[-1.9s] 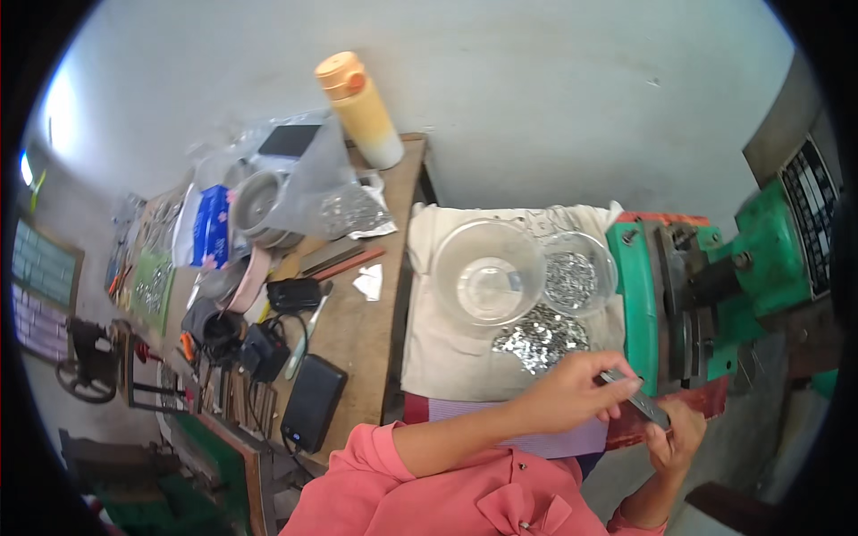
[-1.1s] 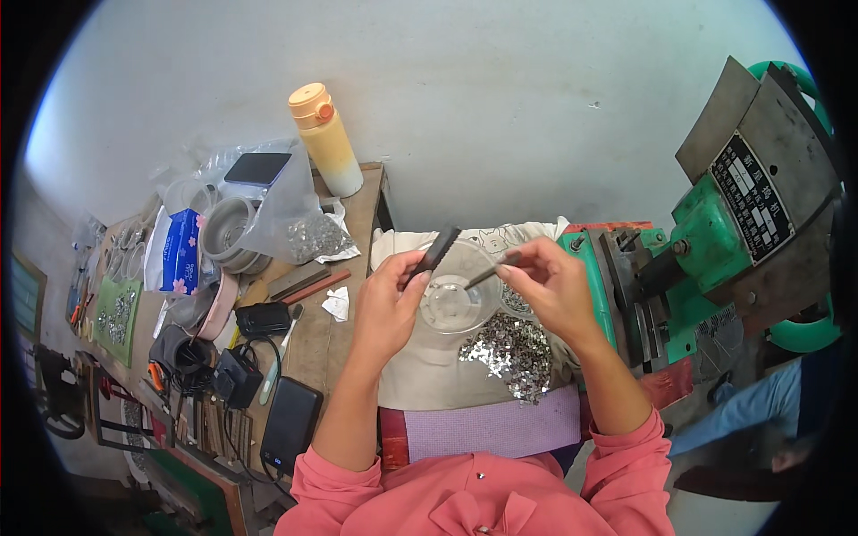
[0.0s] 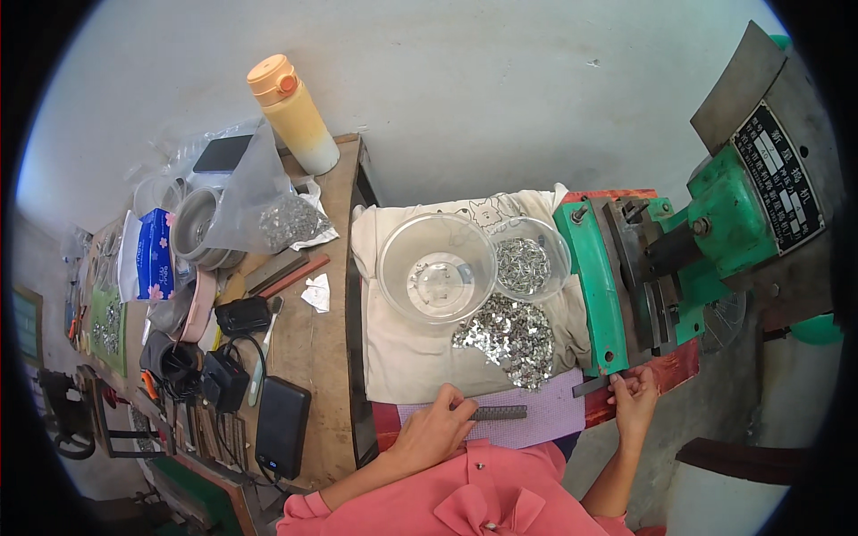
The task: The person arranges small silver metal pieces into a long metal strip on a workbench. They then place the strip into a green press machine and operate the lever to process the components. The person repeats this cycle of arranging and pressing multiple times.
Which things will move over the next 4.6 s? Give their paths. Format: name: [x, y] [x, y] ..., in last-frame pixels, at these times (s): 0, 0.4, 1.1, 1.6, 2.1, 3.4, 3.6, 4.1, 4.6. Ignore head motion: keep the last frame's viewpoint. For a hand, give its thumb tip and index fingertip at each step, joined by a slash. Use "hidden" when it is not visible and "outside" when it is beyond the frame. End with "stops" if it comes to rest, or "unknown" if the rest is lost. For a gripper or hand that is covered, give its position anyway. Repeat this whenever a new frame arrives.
slotted dark metal strip: [491, 413] [500, 412] [516, 407] stops
left hand: [471, 425]/[469, 408] [473, 429]/[473, 413] [515, 400]/[514, 391] [499, 379]/[495, 371] [503, 404]/[500, 397] [500, 395]/[498, 391] [502, 394]/[500, 390] [498, 397]/[502, 391] [489, 376]/[490, 364]
right hand: [614, 375]/[624, 371] [547, 406]/[551, 399] [535, 400]/[531, 384] [520, 376]/[520, 364] [542, 401]/[548, 389] [521, 399]/[524, 390] [518, 399]/[520, 391] [515, 400]/[518, 390] [514, 360]/[516, 350]

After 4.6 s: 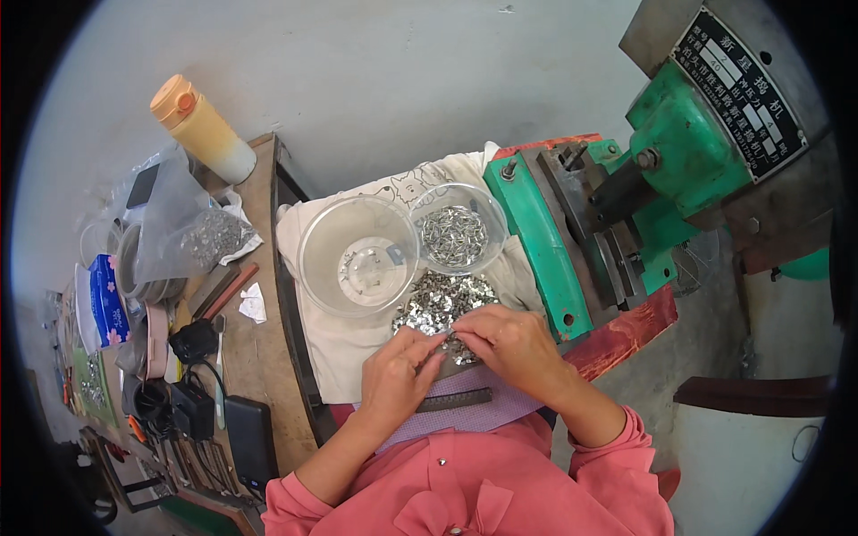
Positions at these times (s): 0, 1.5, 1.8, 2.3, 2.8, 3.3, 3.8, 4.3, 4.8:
left hand: [440, 359]/[439, 347] [427, 364]/[419, 363] [418, 354]/[413, 351] [415, 348]/[409, 343] [418, 357]/[410, 355] [425, 372]/[419, 368] [425, 369]/[418, 366] [435, 381]/[428, 376] [434, 423]/[432, 399]
right hand: [461, 339]/[460, 328] [524, 355]/[526, 353] [524, 332]/[519, 322] [487, 349]/[490, 341] [463, 368]/[470, 362] [465, 367]/[473, 363] [470, 367]/[474, 364] [483, 349]/[489, 347] [495, 334]/[502, 326]

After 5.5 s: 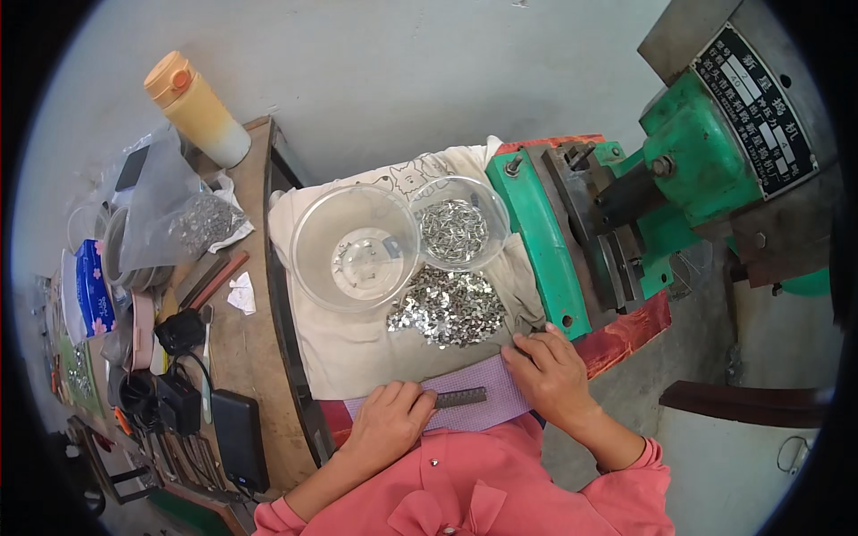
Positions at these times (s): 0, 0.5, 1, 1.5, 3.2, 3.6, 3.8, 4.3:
left hand: [432, 415]/[432, 398] [430, 383]/[430, 359] [427, 360]/[428, 350] [402, 375]/[401, 367] [412, 381]/[415, 369] [412, 376]/[410, 367] [410, 382]/[406, 375] [409, 388]/[409, 380]
right hand: [514, 371]/[508, 351] [481, 384]/[473, 365] [465, 344]/[466, 331] [468, 358]/[467, 352] [444, 360]/[448, 352] [454, 391]/[451, 384] [447, 363]/[445, 354] [442, 365]/[448, 358]

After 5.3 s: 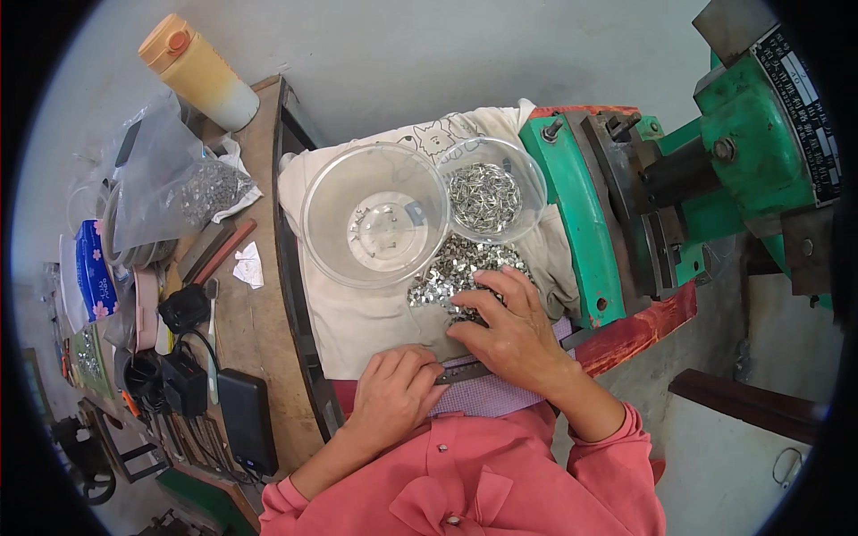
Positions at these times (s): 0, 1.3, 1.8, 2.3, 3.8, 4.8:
slotted dark metal strip: [464, 373] [447, 371] [463, 369] [455, 370] [462, 369] [451, 373]
right hand: [466, 338]/[463, 331] [458, 373]/[463, 365] [474, 340]/[473, 334] [461, 341]/[463, 334] [467, 339]/[468, 332] [447, 339]/[452, 329]

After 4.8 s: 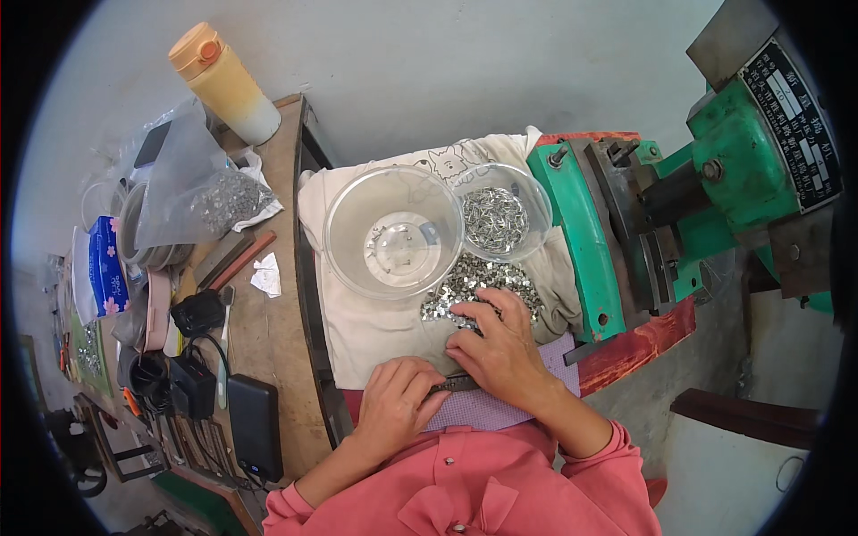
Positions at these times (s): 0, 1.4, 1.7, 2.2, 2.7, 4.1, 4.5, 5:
right hand: [455, 353]/[460, 343] [481, 377]/[483, 368] [476, 348]/[475, 342] [484, 341]/[485, 331] [471, 341]/[474, 333] [480, 379]/[485, 372] [473, 354]/[475, 345] [461, 370]/[468, 362]

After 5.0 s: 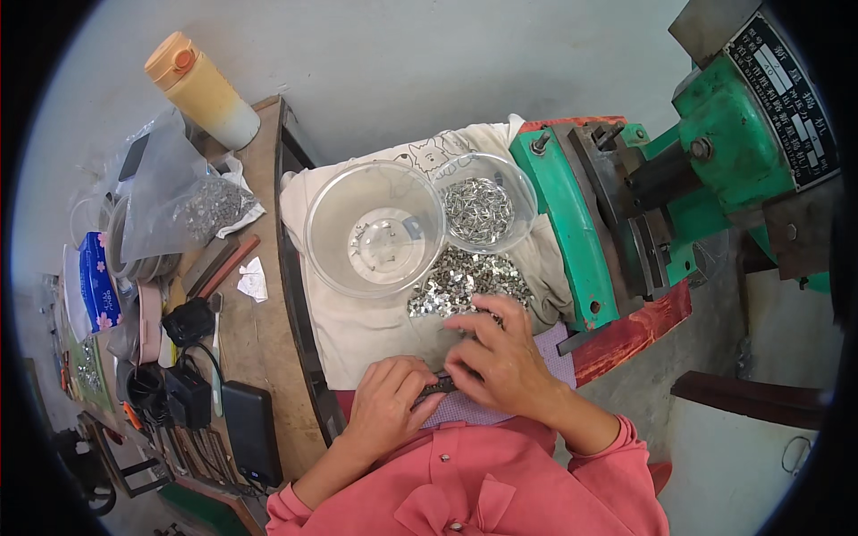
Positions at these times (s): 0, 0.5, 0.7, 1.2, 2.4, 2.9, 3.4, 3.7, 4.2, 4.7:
slotted dark metal strip: [441, 385] [448, 385] [450, 383] [466, 378] [459, 384] [467, 382] stops
left hand: [438, 399]/[431, 380] [441, 399]/[435, 381] [443, 395]/[439, 382] [447, 388]/[446, 380] [446, 399]/[444, 379] [454, 393]/[450, 383] stops
right hand: [454, 366]/[460, 357] [470, 389]/[474, 379] [468, 388]/[475, 380] [469, 342]/[472, 334] [468, 340]/[473, 335] [485, 372]/[488, 366] [475, 342]/[478, 337] [482, 356]/[489, 351] [483, 358]/[486, 349] [476, 349]/[480, 341]

